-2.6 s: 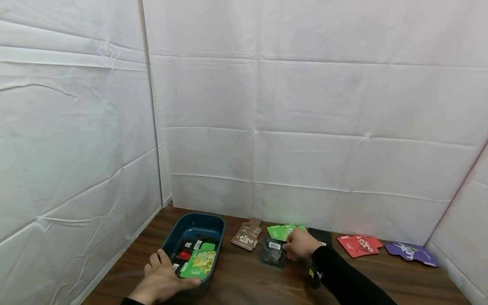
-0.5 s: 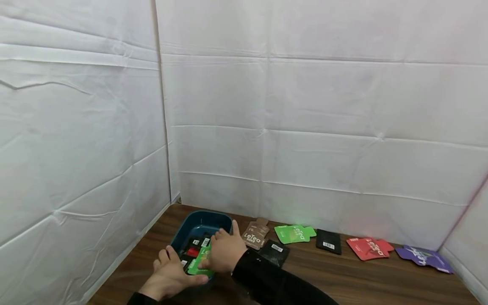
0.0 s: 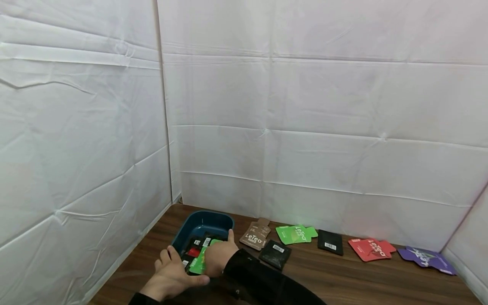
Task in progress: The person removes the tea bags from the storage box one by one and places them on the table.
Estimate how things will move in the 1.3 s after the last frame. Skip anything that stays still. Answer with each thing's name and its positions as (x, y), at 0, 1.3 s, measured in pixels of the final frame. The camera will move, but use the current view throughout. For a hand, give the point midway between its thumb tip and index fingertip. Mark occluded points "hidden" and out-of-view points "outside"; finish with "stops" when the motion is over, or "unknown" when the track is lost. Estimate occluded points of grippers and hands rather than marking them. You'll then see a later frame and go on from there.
green bottle-shaped tea bag: (201, 259) (231, 220)
right hand: (213, 269) (242, 219)

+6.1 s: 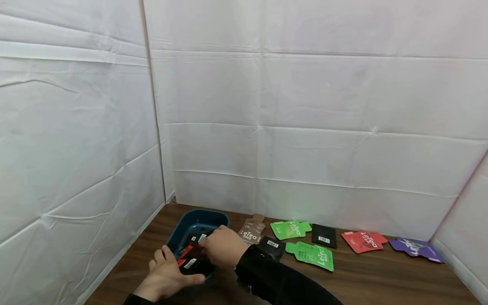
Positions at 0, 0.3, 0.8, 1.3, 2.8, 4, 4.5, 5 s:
black tea bag with red picture: (197, 248) (218, 235) (317, 211) (360, 252) (349, 263) (353, 264) stops
right hand: (207, 249) (223, 235) (319, 211) (366, 252) (357, 261) (205, 236) (197, 264) (206, 267)

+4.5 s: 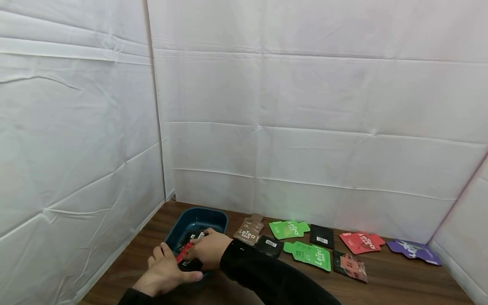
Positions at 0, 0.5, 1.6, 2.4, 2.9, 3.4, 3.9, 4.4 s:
black tea bag with red picture: (191, 264) (189, 262) (203, 255) (320, 222) (390, 256) (385, 272) stops
right hand: (195, 261) (203, 265) (206, 254) (326, 222) (402, 257) (394, 274) (396, 273) (390, 263)

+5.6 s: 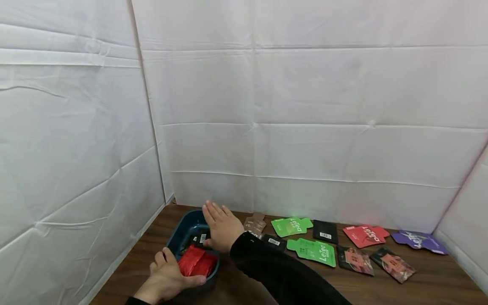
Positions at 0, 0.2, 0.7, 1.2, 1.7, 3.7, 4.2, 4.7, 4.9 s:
black tea bag with red picture: (204, 239) (204, 239) (202, 241) (200, 243) (201, 236) (438, 267) (434, 270) (429, 269) hidden
right hand: (208, 221) (206, 229) (213, 248) (215, 246) (213, 233) (451, 271) (448, 273) unknown

